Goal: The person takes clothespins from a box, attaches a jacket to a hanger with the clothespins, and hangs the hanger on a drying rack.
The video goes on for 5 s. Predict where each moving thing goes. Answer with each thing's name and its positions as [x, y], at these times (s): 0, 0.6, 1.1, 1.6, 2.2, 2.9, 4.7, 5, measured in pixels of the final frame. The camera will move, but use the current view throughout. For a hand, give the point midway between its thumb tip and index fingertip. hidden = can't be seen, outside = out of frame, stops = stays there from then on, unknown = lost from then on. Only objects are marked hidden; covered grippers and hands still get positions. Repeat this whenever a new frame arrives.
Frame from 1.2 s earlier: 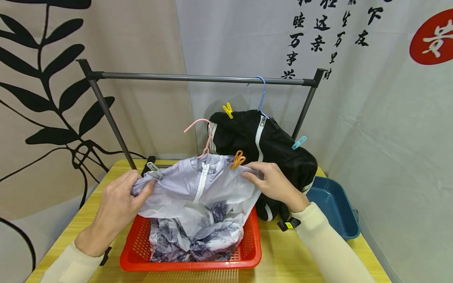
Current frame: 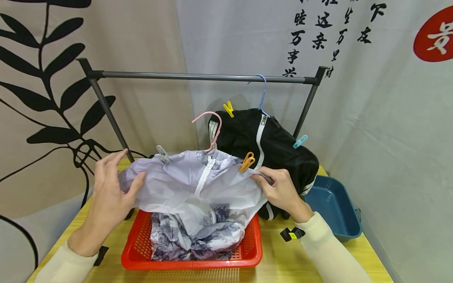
lavender-white jacket on pink hanger: [198, 197] [198, 193] [199, 191] [202, 190] [204, 190] [207, 187] [211, 184] [211, 184]
red plastic basket: [193, 233] [193, 233] [193, 233] [193, 233] [191, 233] [182, 231] hidden [153, 224]
orange clothespin: [247, 162] [252, 158] [254, 157] [257, 156] [259, 156] [264, 155] [271, 153] [271, 153]
left hand: [133, 164] [132, 169] [133, 180] [134, 200] [133, 208] [127, 217] unknown
right hand: [248, 178] [252, 175] [253, 175] [256, 175] [258, 174] [263, 173] [270, 170] [270, 170]

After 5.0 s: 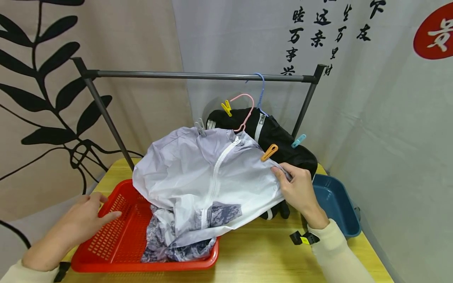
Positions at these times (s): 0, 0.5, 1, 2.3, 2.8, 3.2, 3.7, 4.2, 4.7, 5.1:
lavender-white jacket on pink hanger: [209, 185] [208, 186] [208, 187] [205, 194] [204, 194] [203, 194] [205, 189] [213, 179] [224, 168] [239, 163]
orange clothespin: [269, 153] [268, 153] [267, 156] [260, 165] [257, 165] [255, 167] [260, 161] [266, 157] [271, 147] [276, 141]
left hand: [110, 210] [160, 217] [183, 225] [187, 228] [185, 225] unknown
right hand: [268, 170] [267, 171] [266, 174] [259, 183] [257, 183] [255, 183] [260, 179] [266, 175] [271, 165] [276, 160]

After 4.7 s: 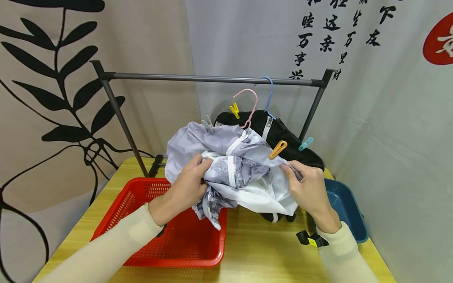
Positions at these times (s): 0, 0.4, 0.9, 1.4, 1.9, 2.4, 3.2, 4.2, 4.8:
lavender-white jacket on pink hanger: [231, 169] [245, 165] [251, 167] [249, 177] stops
left hand: [204, 174] [226, 169] [237, 175] [233, 191] [215, 179] [185, 153] [121, 120] [115, 116] [118, 119]

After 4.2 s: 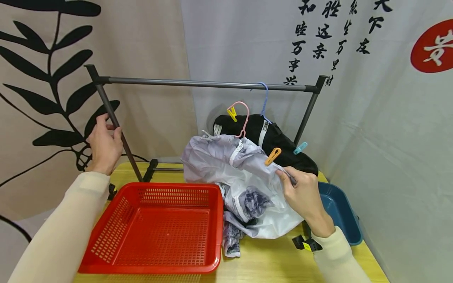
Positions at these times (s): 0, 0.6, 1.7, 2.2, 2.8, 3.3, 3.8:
lavender-white jacket on pink hanger: [243, 186] [243, 184] [239, 166] [235, 170] [232, 172] stops
orange clothespin: [273, 156] [272, 153] [267, 125] [255, 127] [250, 133] stops
right hand: [273, 172] [272, 170] [267, 143] [255, 145] [252, 151] [256, 152] [266, 160]

